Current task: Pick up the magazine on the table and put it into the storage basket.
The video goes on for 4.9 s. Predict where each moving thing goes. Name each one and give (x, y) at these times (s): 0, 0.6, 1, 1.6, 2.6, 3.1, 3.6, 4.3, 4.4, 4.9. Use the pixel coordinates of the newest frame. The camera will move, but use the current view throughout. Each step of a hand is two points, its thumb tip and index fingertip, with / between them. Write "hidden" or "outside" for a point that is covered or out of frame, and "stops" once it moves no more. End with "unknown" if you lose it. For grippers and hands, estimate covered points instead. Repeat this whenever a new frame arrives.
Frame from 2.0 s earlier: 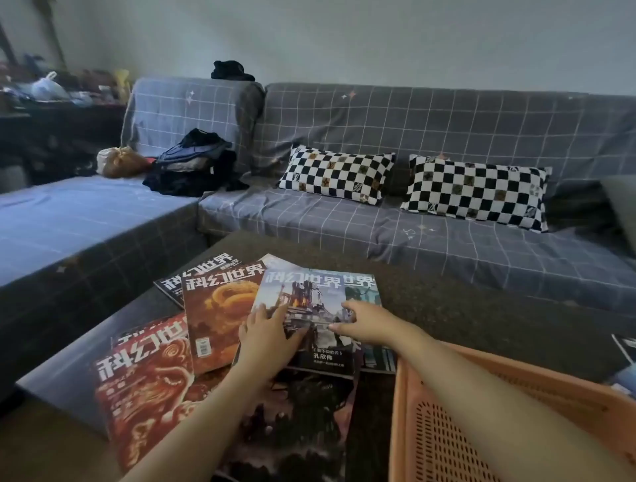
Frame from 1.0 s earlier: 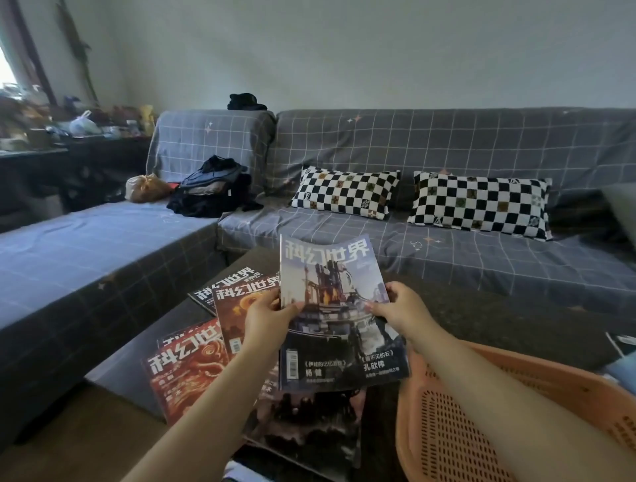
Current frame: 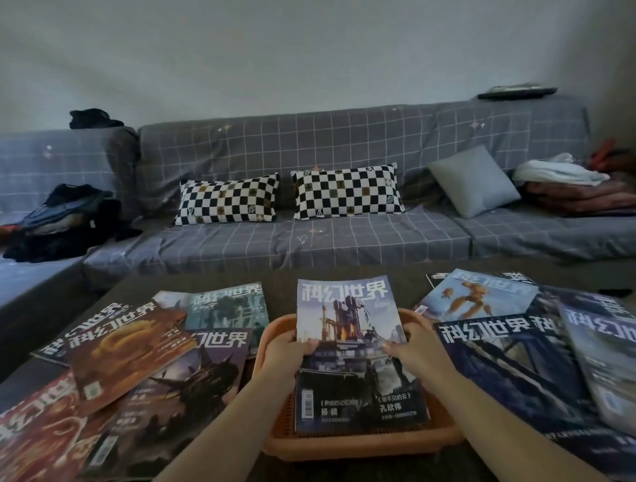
orange magazine with golden dragon cover: (127, 350) (127, 350) (127, 350) (140, 345) (148, 344) (239, 311) (339, 321) (356, 356) stops
left hand: (317, 343)/(313, 335) (316, 352)/(310, 351) (282, 333)/(269, 314) (148, 354)/(140, 350) (83, 383)/(74, 371) (168, 359)/(166, 337) (292, 346)/(288, 326) (307, 362)/(298, 354) (306, 362)/(300, 361) (304, 359)/(310, 375)
right hand: (380, 341)/(391, 330) (380, 345)/(388, 342) (318, 331)/(324, 309) (186, 338)/(191, 324) (176, 352)/(195, 359) (256, 325)/(261, 312) (365, 334)/(373, 317) (386, 370)/(389, 357) (386, 368)/(390, 352) (389, 354)/(390, 335)

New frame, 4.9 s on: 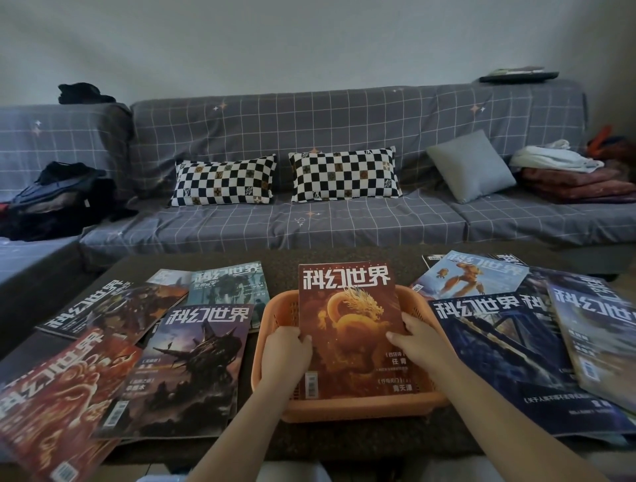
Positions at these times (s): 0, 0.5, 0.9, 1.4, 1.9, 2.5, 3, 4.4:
purple magazine with spiked statue head cover: (187, 368) (187, 368) (187, 368) (187, 368) (187, 368) (187, 368) (187, 371) (323, 299)
left hand: (305, 331)/(311, 346) (307, 332)/(310, 323) (307, 337)/(310, 349) (311, 337)/(310, 350) (301, 317)/(293, 294) (166, 361)/(166, 349) (144, 382)/(134, 373) (271, 314)/(270, 307)
right hand: (386, 327)/(387, 310) (386, 324)/(389, 302) (381, 335)/(386, 316) (381, 334)/(379, 321) (361, 315)/(373, 288) (191, 360)/(200, 342) (200, 395)/(223, 363) (359, 314)/(372, 297)

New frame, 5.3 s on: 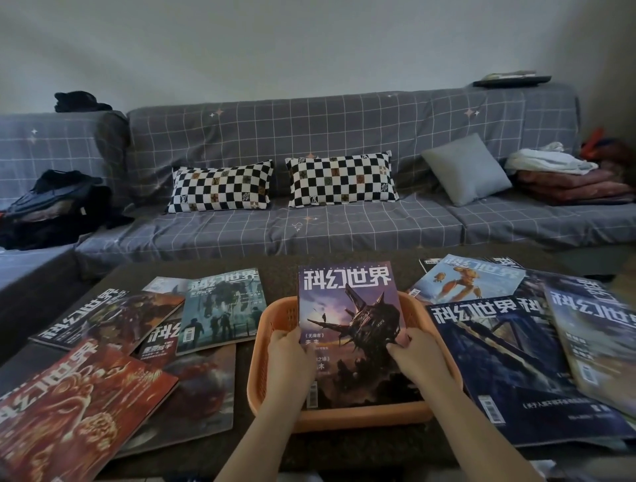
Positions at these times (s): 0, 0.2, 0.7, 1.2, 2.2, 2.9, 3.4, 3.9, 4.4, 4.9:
red magazine with ornate lion cover: (79, 407) (79, 407) (79, 407) (79, 407) (93, 405) (88, 443) (129, 368) (305, 308) (352, 324) (354, 332)
left hand: (306, 339)/(308, 324) (304, 340)/(311, 334) (305, 342)/(315, 346) (286, 324)/(280, 302) (79, 442)/(57, 429) outside (51, 437)/(40, 417) (255, 334)/(244, 319) (312, 337)/(300, 321) (305, 341)/(307, 337)
right hand: (387, 341)/(391, 337) (387, 343)/(392, 336) (386, 342)/(388, 344) (341, 318)/(349, 301) (165, 385)/(180, 365) (152, 435)/(172, 432) (189, 380)/(204, 368) (344, 321)/(354, 307) (390, 331)/(393, 323) (387, 342)/(387, 345)

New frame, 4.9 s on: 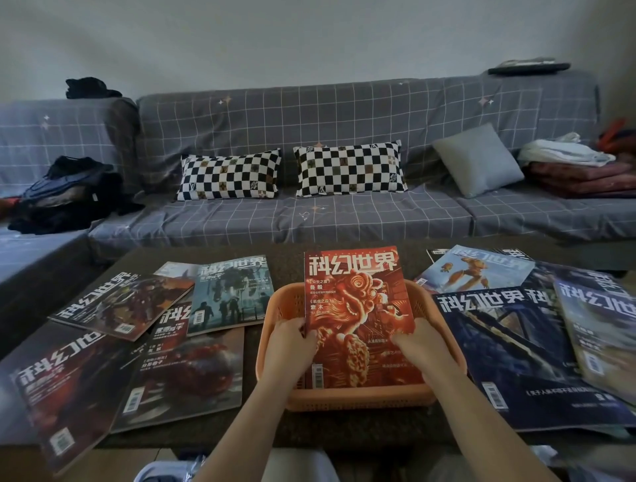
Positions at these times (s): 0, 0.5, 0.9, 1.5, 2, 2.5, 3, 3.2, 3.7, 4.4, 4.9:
red magazine with ornate lion cover: (360, 318) (361, 319) (360, 319) (353, 306) (353, 306) (353, 306) (353, 306) (353, 306) (353, 306) hidden hidden
teal magazine with robot and silhouettes cover: (232, 292) (232, 292) (232, 292) (232, 292) (232, 291) (232, 288) (196, 246) (222, 249) (335, 281) (359, 315) (359, 318)
left hand: (312, 325)/(314, 322) (316, 327)/(321, 330) (326, 328)/(317, 316) (245, 290)/(244, 279) (206, 293)/(197, 288) (211, 293)/(211, 282) (163, 268)/(161, 253) (187, 272)/(185, 254) (293, 293)/(290, 282) (316, 316)/(304, 296) (310, 314)/(313, 304)
right hand: (393, 328)/(393, 331) (398, 329)/(395, 331) (391, 319)/(396, 314) (280, 278)/(281, 263) (249, 286)/(265, 279) (250, 287)/(265, 285) (231, 242)/(241, 238) (261, 241)/(265, 235) (365, 272)/(373, 263) (389, 314)/(404, 289) (390, 314)/(394, 306)

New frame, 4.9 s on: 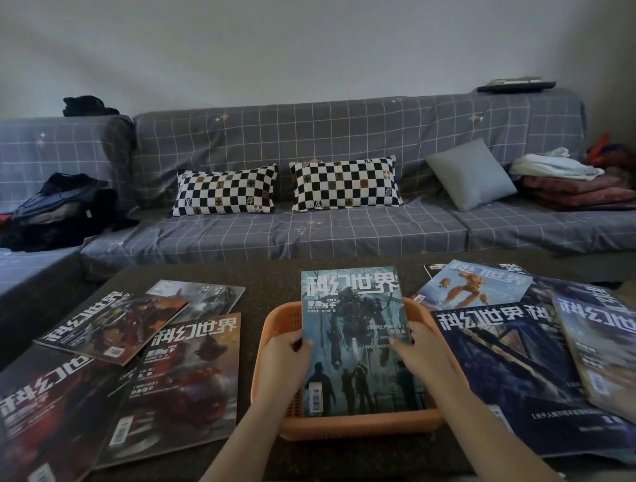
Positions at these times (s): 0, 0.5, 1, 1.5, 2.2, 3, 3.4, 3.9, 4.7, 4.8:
brown magazine with glossy red machine cover: (181, 383) (181, 383) (181, 383) (181, 383) (187, 390) (147, 363) (235, 308) (350, 309) (357, 335) (359, 337)
left hand: (307, 336)/(311, 324) (313, 336)/(310, 321) (264, 336)/(265, 323) (161, 394)/(167, 382) (140, 417)/(136, 422) (33, 462)/(40, 436) (134, 390)/(138, 364) (304, 346)/(298, 318) (312, 339)/(307, 322) (313, 340)/(309, 321)
right hand: (390, 334)/(393, 325) (391, 333)/(394, 327) (325, 328)/(329, 306) (195, 389)/(202, 363) (209, 423)/(228, 390) (165, 414)/(188, 400) (255, 338)/(278, 311) (376, 323)/(390, 302) (392, 338)/(404, 322) (395, 340)/(406, 330)

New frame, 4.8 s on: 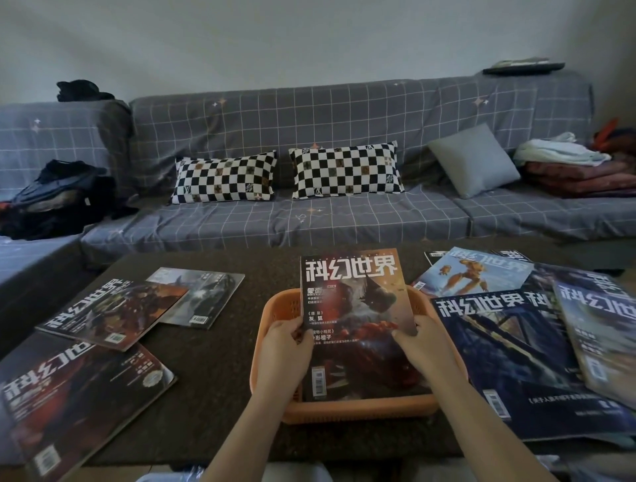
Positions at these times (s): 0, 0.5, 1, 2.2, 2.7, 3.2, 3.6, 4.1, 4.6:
brown magazine with glossy red machine cover: (358, 324) (357, 324) (365, 301) (365, 301) (365, 301) (365, 301) (365, 301) (365, 301) hidden
dark magazine with armored mech cover: (115, 312) (115, 312) (115, 312) (123, 308) (137, 322) (132, 330) (166, 297) (314, 290) (353, 319)
left hand: (311, 326)/(308, 308) (305, 328)/(308, 319) (296, 315)/(285, 296) (125, 325)/(112, 322) (111, 329)/(108, 333) (80, 348)/(71, 343) (94, 331)/(86, 314) (266, 313)/(262, 296) (320, 329)/(312, 321)
right hand: (394, 326)/(405, 317) (392, 328)/(399, 331) (379, 309)/(395, 279) (163, 300)/(175, 286) (171, 308)/(195, 296) (166, 332)/(200, 336) (214, 310)/(220, 309) (354, 296)/(363, 279) (387, 320)/(394, 310)

